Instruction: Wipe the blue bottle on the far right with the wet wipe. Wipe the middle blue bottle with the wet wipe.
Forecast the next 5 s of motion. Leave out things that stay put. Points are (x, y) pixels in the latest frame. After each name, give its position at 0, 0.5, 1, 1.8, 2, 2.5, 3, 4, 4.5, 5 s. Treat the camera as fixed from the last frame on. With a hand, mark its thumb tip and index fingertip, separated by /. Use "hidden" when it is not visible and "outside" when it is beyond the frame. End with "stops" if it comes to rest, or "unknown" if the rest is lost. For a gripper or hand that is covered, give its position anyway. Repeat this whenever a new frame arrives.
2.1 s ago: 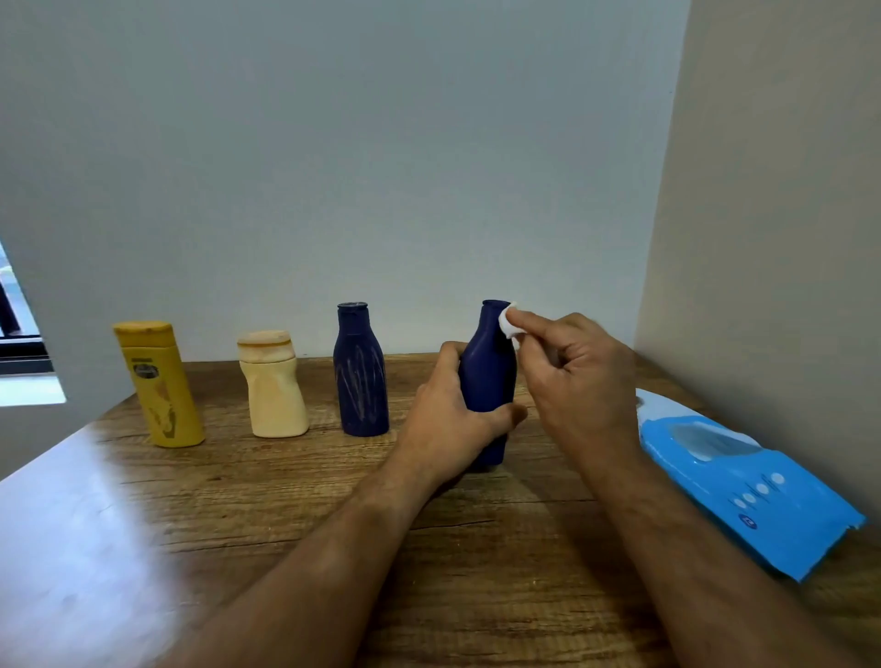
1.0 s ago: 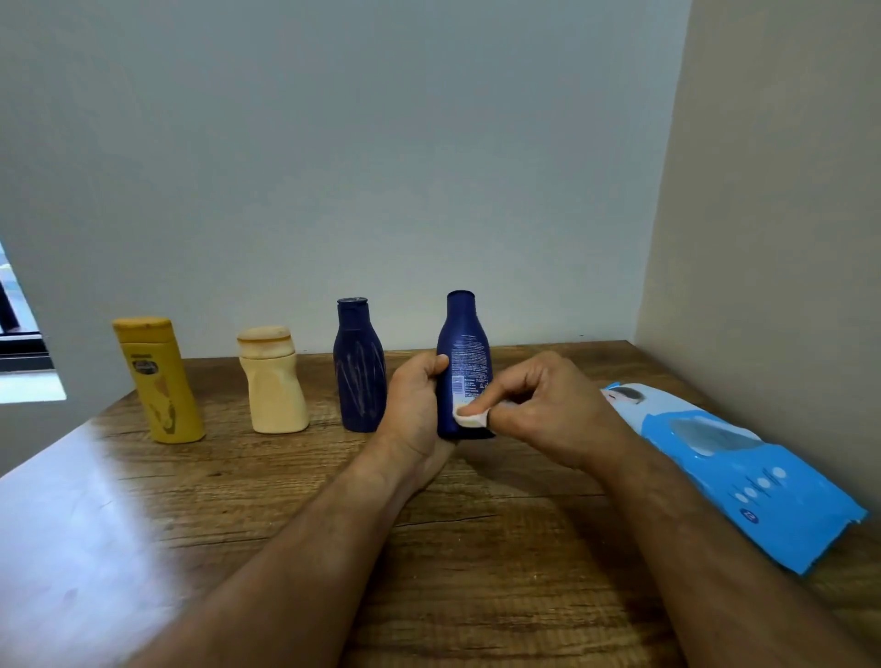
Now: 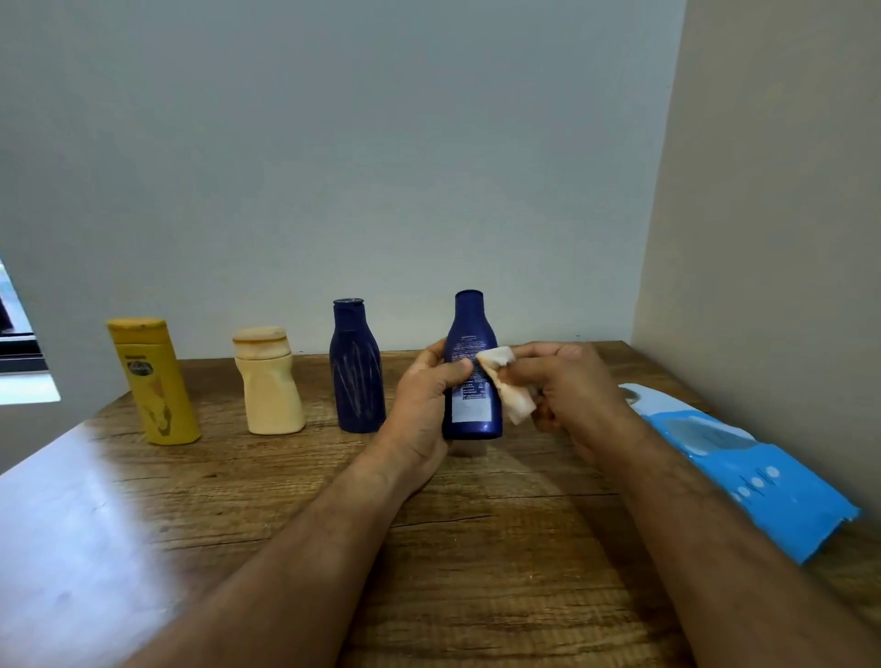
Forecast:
dark blue lotion bottle: (471, 366) (480, 364) (485, 356) (480, 346) stops
dark blue lotion bottle: (355, 366) (355, 366) (355, 366) (355, 366) (355, 366) (355, 366) (355, 360) (399, 359) (406, 371) (398, 372)
white wet wipe: (505, 381) (539, 357) (541, 359) (538, 361) (495, 368) (422, 356) (420, 356) (422, 332) (421, 339) (406, 365)
left hand: (472, 369)/(472, 344) (480, 384)/(466, 337) (485, 393)/(469, 349) (491, 419)/(446, 362) (482, 423)/(435, 372) (371, 354)/(332, 311) (402, 351)/(321, 305) (389, 327)/(409, 312) (384, 332)/(416, 319) (377, 334)/(406, 317)
right hand: (504, 370)/(493, 361) (547, 335)/(548, 322) (553, 339)/(553, 329) (540, 347)/(538, 350) (495, 355)/(487, 355) (425, 328)/(425, 313) (421, 353)/(413, 344) (432, 337)/(419, 313) (434, 340)/(420, 323) (407, 358)/(401, 352)

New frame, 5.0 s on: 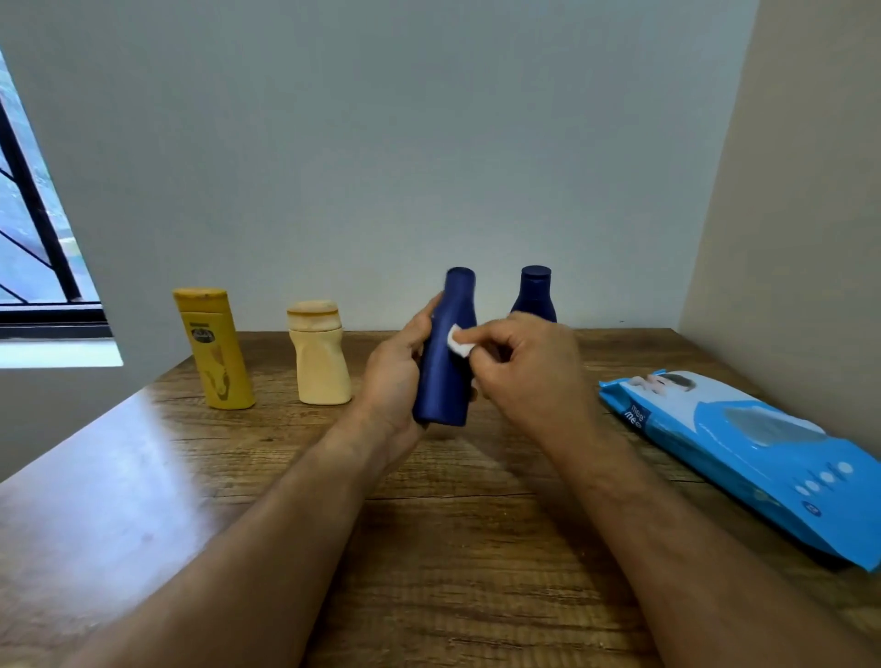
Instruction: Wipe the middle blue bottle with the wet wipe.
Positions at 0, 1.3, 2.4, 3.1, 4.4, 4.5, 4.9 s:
dark blue lotion bottle: (449, 350) (426, 353) (442, 340) (419, 337) (436, 346) (434, 345) (441, 348)
white wet wipe: (458, 343) (442, 357) (448, 350) (418, 401) (455, 335) (450, 352) (451, 335)
left hand: (428, 311)/(457, 296) (441, 329)/(446, 332) (422, 303)/(454, 297) (406, 301)/(432, 297) (434, 309)/(458, 321) (427, 311)/(453, 321) (423, 316)/(466, 322)
right hand: (460, 336)/(453, 329) (446, 354)/(436, 347) (452, 346)/(443, 337) (424, 396)/(410, 384) (461, 332)/(449, 324) (453, 348)/(442, 340) (458, 333)/(444, 320)

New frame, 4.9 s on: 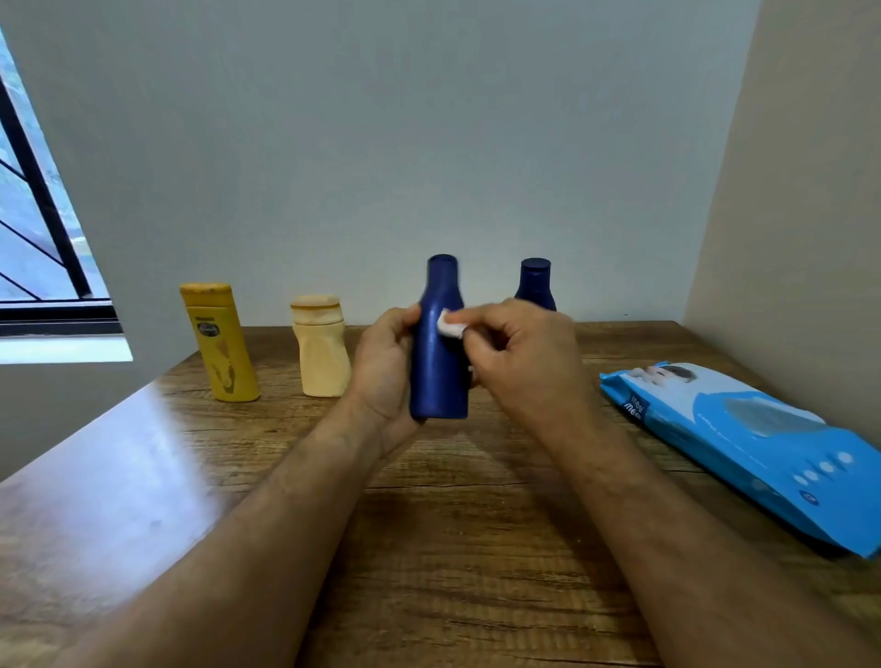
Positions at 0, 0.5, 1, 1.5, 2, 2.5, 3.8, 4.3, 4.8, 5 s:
dark blue lotion bottle: (440, 340) (395, 322) (427, 334) (434, 330) (428, 345) (416, 333) (429, 351) (435, 353) (446, 337) (452, 341)
white wet wipe: (450, 326) (425, 380) (438, 333) (444, 336) (453, 316) (487, 291) (455, 318) (461, 311) (463, 289) (453, 294)
left hand: (423, 308)/(465, 314) (365, 285)/(409, 296) (435, 287)/(450, 306) (416, 298)/(451, 308) (433, 348)/(452, 316) (432, 371)/(437, 314) (434, 379)/(459, 326) (465, 364)/(437, 296) (490, 338)/(463, 288) (484, 341)/(457, 281)
right hand: (457, 324)/(443, 312) (440, 376)/(413, 371) (446, 332)/(434, 317) (449, 335)/(436, 326) (471, 317)/(455, 305) (490, 293)/(486, 282) (471, 319)/(452, 305) (474, 310)/(456, 294) (482, 300)/(473, 270) (466, 305)/(458, 271)

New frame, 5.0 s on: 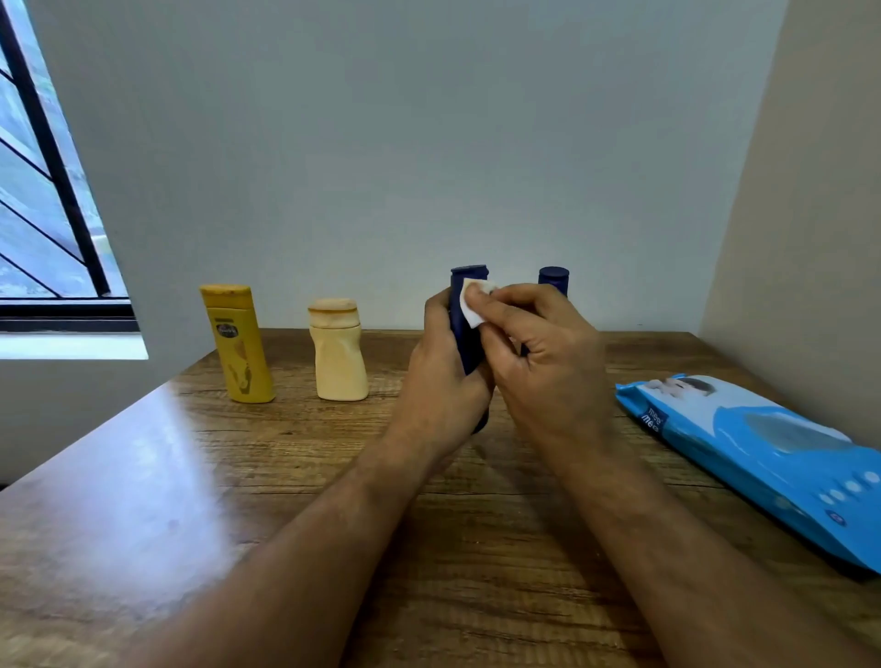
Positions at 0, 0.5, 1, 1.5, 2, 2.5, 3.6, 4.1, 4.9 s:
dark blue lotion bottle: (469, 348) (476, 355) (471, 343) (473, 343) (471, 339) (480, 335) (457, 333) (477, 347) (450, 333)
white wet wipe: (474, 302) (486, 286) (471, 290) (493, 281) (496, 283) (508, 277) (488, 295) (490, 312) (459, 324)
left hand: (502, 349)/(476, 289) (502, 367)/(508, 294) (511, 349)/(451, 260) (508, 344)/(467, 252) (500, 341)/(477, 261) (500, 353)/(480, 251) (410, 321)/(460, 285) (464, 355)/(477, 282) (425, 312)/(451, 300)
right hand: (486, 313)/(479, 279) (501, 302)/(500, 266) (482, 312)/(485, 271) (502, 298)/(501, 267) (500, 301)/(499, 272) (511, 293)/(512, 264) (498, 302)/(491, 282) (502, 314)/(486, 301) (462, 326)/(455, 314)

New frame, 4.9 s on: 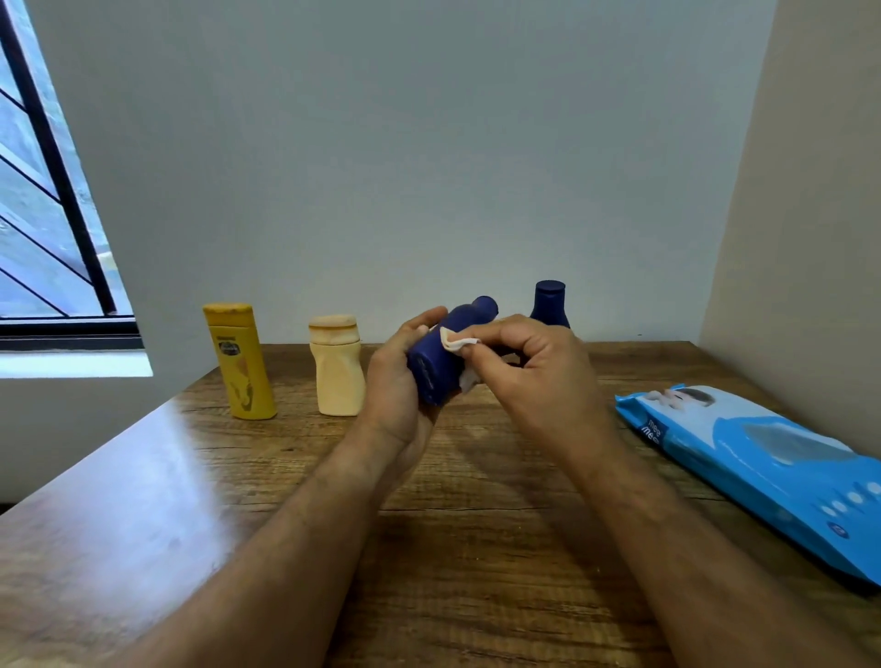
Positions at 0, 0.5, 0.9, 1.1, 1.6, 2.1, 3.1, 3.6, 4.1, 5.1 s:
dark blue lotion bottle: (449, 348) (431, 329) (441, 339) (445, 338) (436, 334) (442, 343) (447, 361) (450, 357) (444, 354) (446, 340)
white wet wipe: (456, 340) (455, 346) (476, 339) (477, 340) (466, 353) (449, 385) (454, 349) (452, 351) (472, 333) (456, 353)
left hand: (423, 328)/(449, 316) (443, 332)/(449, 316) (440, 345)/(422, 289) (449, 332)/(430, 291) (412, 318)/(437, 293) (427, 321)/(432, 290) (443, 341)/(465, 342) (441, 343)/(453, 343) (436, 338)/(450, 335) (455, 326)/(469, 331)
right hand: (459, 342)/(452, 331) (459, 345)/(451, 338) (480, 336)/(474, 330) (482, 336)/(476, 330) (476, 351)/(463, 342) (468, 388)/(442, 380) (456, 356)/(447, 341) (459, 358)/(450, 337) (484, 337)/(473, 316) (466, 353)/(451, 335)

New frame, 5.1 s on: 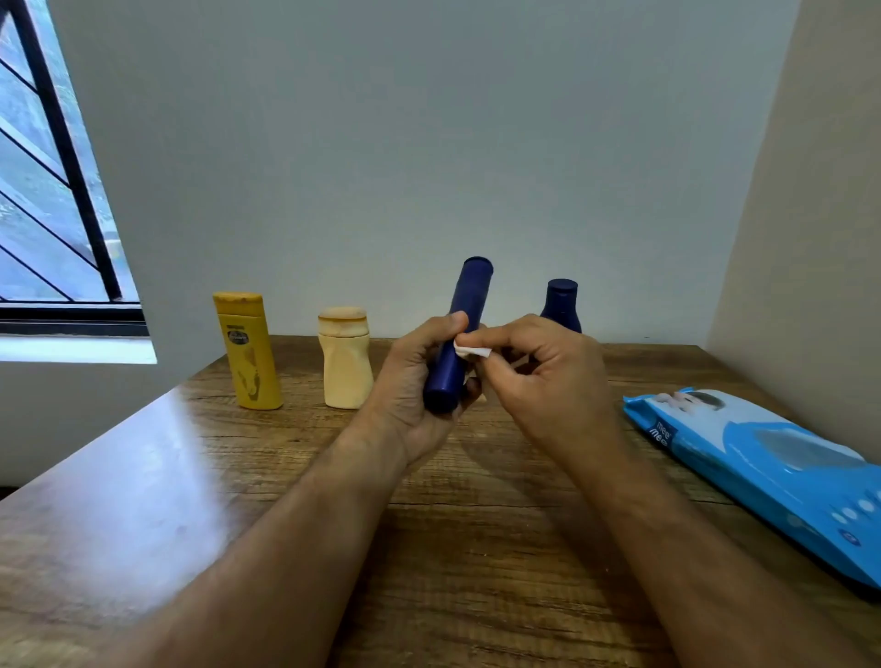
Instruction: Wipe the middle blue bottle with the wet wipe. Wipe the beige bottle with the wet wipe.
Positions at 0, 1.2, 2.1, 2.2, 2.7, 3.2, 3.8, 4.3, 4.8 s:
beige bottle: (346, 358) (346, 358) (346, 358) (346, 358) (346, 358) (346, 358) (358, 357) (424, 349) (444, 366)
white wet wipe: (469, 348) (483, 361) (494, 350) (491, 351) (494, 353) (479, 365) (460, 365) (502, 321) (469, 343)
left hand: (468, 321)/(481, 327) (468, 336)/(489, 347) (477, 368)/(420, 322) (479, 370)/(424, 323) (482, 387)/(412, 335) (411, 366)/(368, 337) (387, 337)/(339, 335) (469, 353)/(429, 320) (487, 382)/(468, 336)
right hand: (479, 348)/(465, 330) (488, 362)/(475, 356) (501, 350)/(488, 340) (499, 352)/(485, 341) (503, 354)/(489, 342) (484, 364)/(472, 351) (469, 361)/(454, 350) (520, 328)/(502, 305) (485, 345)/(467, 326)

